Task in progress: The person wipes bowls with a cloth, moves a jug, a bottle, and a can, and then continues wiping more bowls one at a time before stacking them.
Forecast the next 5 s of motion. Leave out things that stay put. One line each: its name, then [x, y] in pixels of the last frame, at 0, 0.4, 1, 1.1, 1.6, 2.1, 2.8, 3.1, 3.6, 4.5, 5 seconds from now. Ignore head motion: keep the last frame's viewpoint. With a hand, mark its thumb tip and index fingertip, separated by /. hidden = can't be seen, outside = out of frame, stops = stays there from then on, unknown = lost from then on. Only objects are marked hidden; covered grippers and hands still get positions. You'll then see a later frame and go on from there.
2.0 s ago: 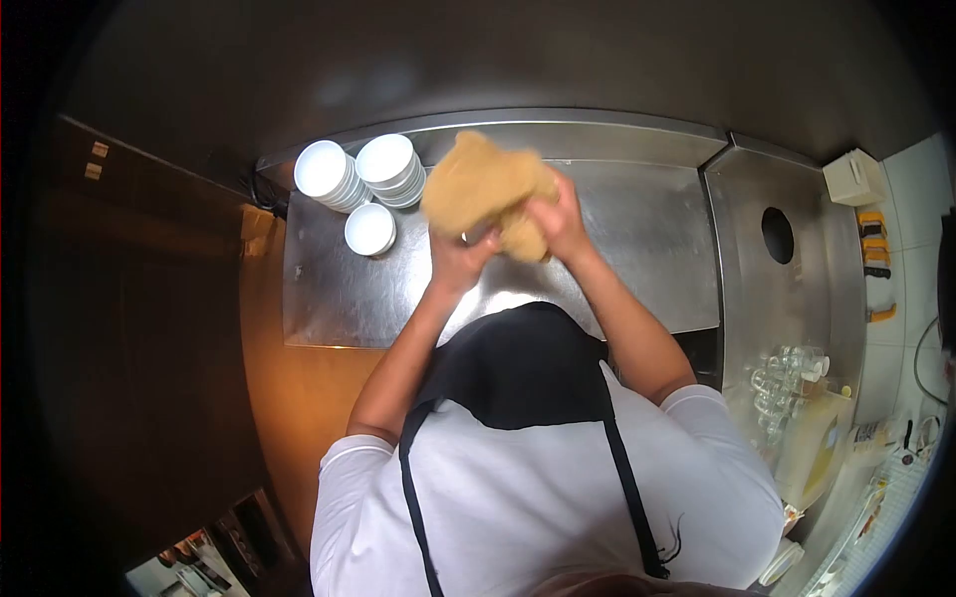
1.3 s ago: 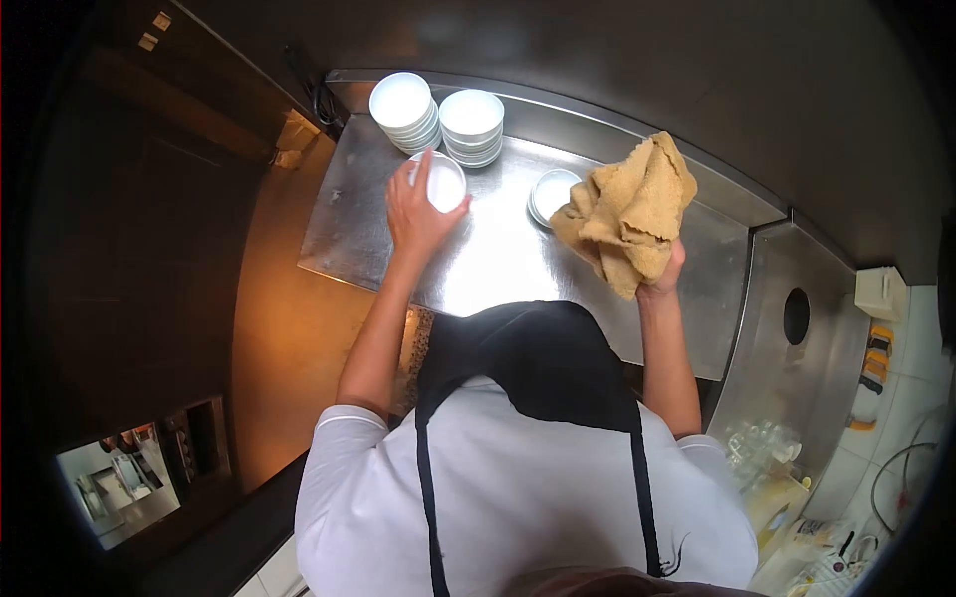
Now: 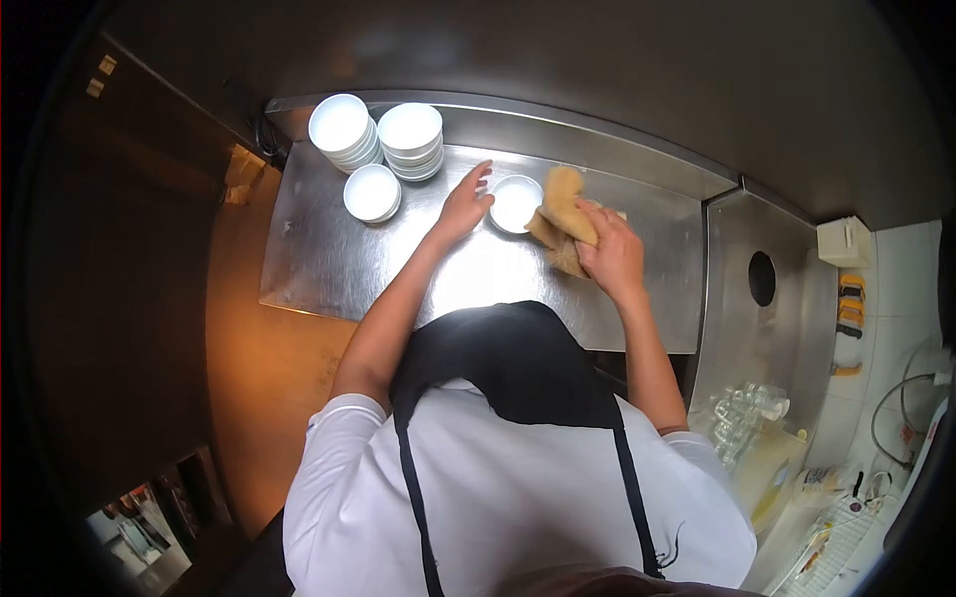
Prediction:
tan cloth: [566, 218] [564, 206] [672, 228] [625, 203] [516, 219] [577, 145] [508, 229] [588, 185] [605, 264] [592, 277] [514, 221]
small white bowl: [515, 203] [535, 221] [525, 220] [528, 224] [504, 234] [498, 229] [500, 220] [501, 217] [534, 224] [541, 226] [486, 226]
left hand: [487, 198]/[488, 160] [509, 203]/[523, 182] [520, 241]/[509, 192] [521, 258]/[504, 201] [526, 255]/[499, 203] [519, 257]/[499, 201] [517, 252]/[488, 202] [511, 251]/[485, 187] [512, 248]/[529, 194] [518, 247]/[534, 193] [514, 234]/[517, 191]
right hand: [582, 237]/[578, 202] [546, 203]/[549, 194] [680, 225]/[699, 213] [624, 226]/[645, 201] [509, 234]/[509, 225] [578, 184]/[583, 137] [503, 209]/[499, 207] [612, 180]/[616, 169] [623, 258]/[624, 247] [606, 270]/[605, 258] [511, 245]/[531, 203]

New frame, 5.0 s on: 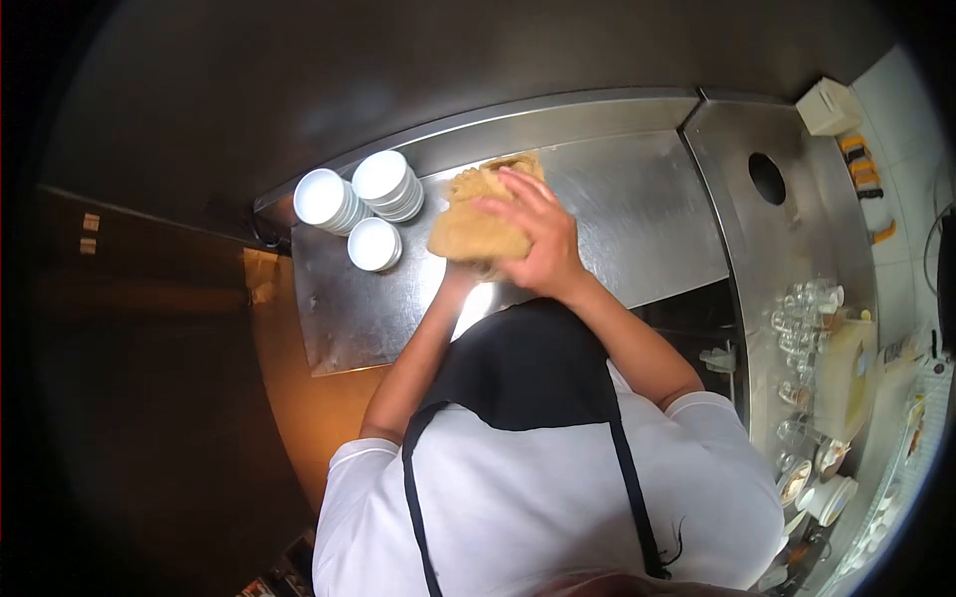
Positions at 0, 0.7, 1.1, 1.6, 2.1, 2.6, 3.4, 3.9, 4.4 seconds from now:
tan cloth: [481, 218] [473, 243] [565, 224] [516, 205] [523, 207] [623, 148] [542, 176] [618, 229] [551, 261]
small white bowl: [471, 233] [405, 262] [369, 242] stops
left hand: [496, 230]/[486, 192] [419, 283]/[386, 228] [386, 253]/[345, 226] [455, 259]/[428, 225] [506, 243]/[478, 196] [504, 253]/[485, 198] [511, 254]/[491, 198] [502, 258]/[493, 192] [517, 252]/[500, 199]
right hand: [487, 240]/[488, 196] [491, 240]/[471, 232] [591, 221]/[579, 208] [527, 209]/[531, 188] [496, 227]/[496, 222] [617, 145]/[628, 129] [565, 164]/[572, 153] [633, 207]/[642, 189] [560, 243]/[558, 229]

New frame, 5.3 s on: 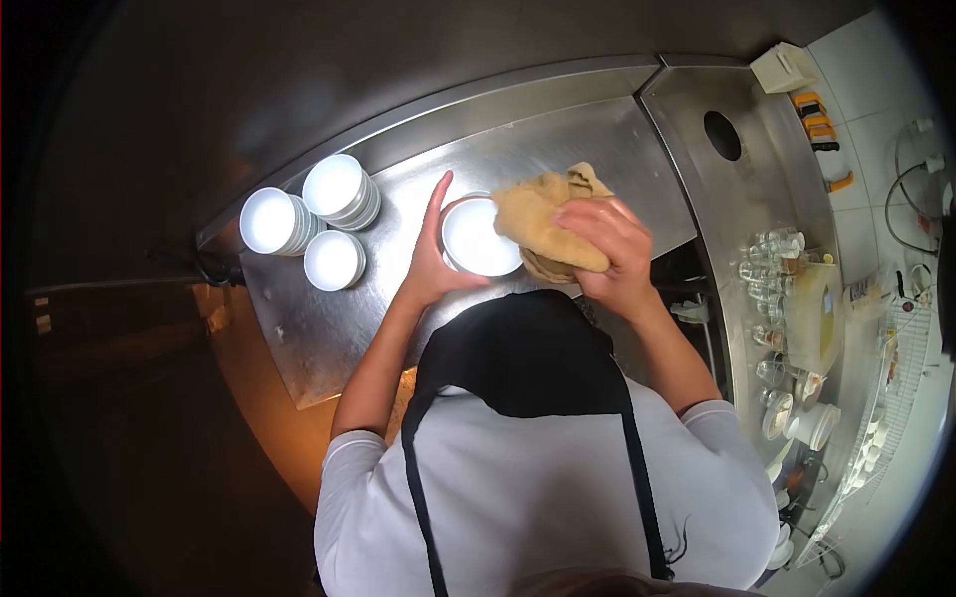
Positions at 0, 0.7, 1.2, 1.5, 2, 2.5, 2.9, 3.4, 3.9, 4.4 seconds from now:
tan cloth: [550, 221] [540, 202] [588, 191] [550, 188] [469, 211] [472, 252] [520, 278] [609, 139] [474, 259] [549, 146]
small white bowl: [481, 236] [460, 225] [469, 181] [453, 224] [438, 222] [448, 266] [481, 291] [455, 272] [458, 292] [424, 282]
left hand: [496, 281]/[458, 179] [402, 217]/[455, 181] [420, 171]/[458, 159] [441, 257]/[415, 172] [382, 233]/[434, 173] [460, 304]/[461, 207] [522, 329]/[490, 241] [415, 315]/[442, 211] [507, 328]/[451, 233] [398, 325]/[373, 239]
right hand: [582, 239]/[566, 216] [568, 197]/[560, 172] [611, 207]/[640, 170] [564, 168]/[565, 140] [480, 241]/[458, 194] [475, 292]/[460, 276] [491, 270]/[481, 261] [643, 187]/[623, 144] [471, 285]/[450, 247] [594, 153]/[554, 129]

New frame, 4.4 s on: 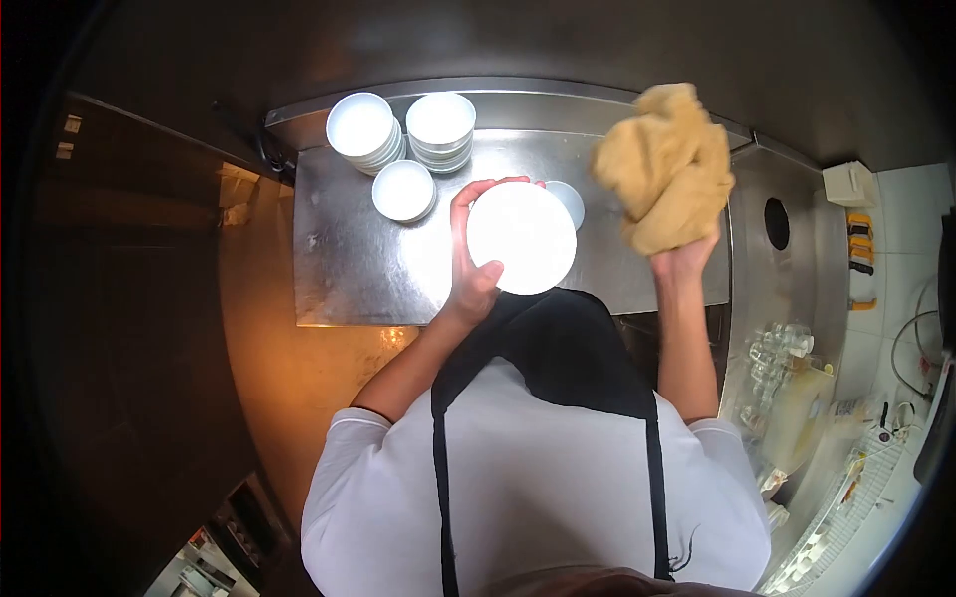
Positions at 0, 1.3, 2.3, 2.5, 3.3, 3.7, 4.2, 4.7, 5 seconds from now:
tan cloth: [666, 167] [537, 232] [653, 216] [602, 200] [508, 227] [546, 242] [573, 244] [544, 255] [490, 256]
small white bowl: [521, 237] [530, 266] [400, 188] stops
small white bowl: [563, 203] [563, 203] [563, 203] [563, 203] [493, 227] [500, 229] [521, 283] [540, 325] [523, 326]
left hand: [507, 262]/[494, 176] [497, 234]/[516, 218] [370, 186]/[362, 205] [434, 227]/[428, 235] [488, 212]/[504, 204] [514, 257]/[500, 197] [494, 260]/[513, 243] [522, 285]/[510, 237] [514, 278]/[458, 223]
right hand: [703, 189]/[674, 156] [533, 221]/[505, 226] [673, 227]/[667, 208] [599, 218]/[621, 184] [497, 278]/[493, 234] [546, 234]/[529, 208] [565, 287]/[571, 241] [566, 277]/[548, 236] [515, 250]/[492, 245]

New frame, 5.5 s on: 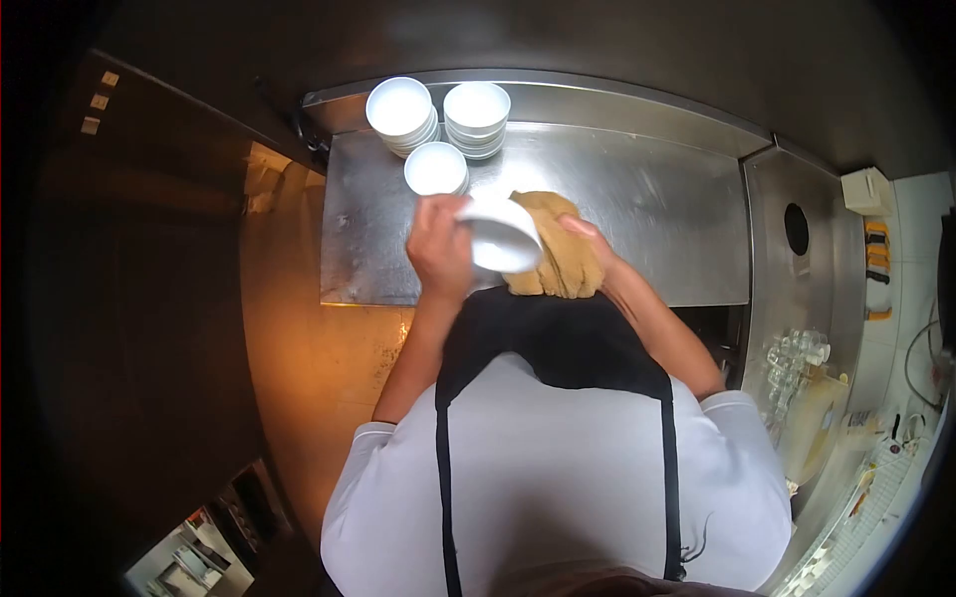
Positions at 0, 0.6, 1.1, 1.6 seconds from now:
tan cloth: [556, 246] [589, 210] stops
small white bowl: [435, 169] hidden hidden [481, 91]
small white bowl: [499, 236] [434, 167] [440, 179] [494, 90]
left hand: [468, 220]/[468, 204] [418, 163]/[400, 170] [423, 180]/[421, 175] [459, 102]/[429, 81]
right hand: [554, 215]/[527, 220] [584, 201]/[609, 182] [453, 176]/[458, 181] [505, 86]/[501, 101]

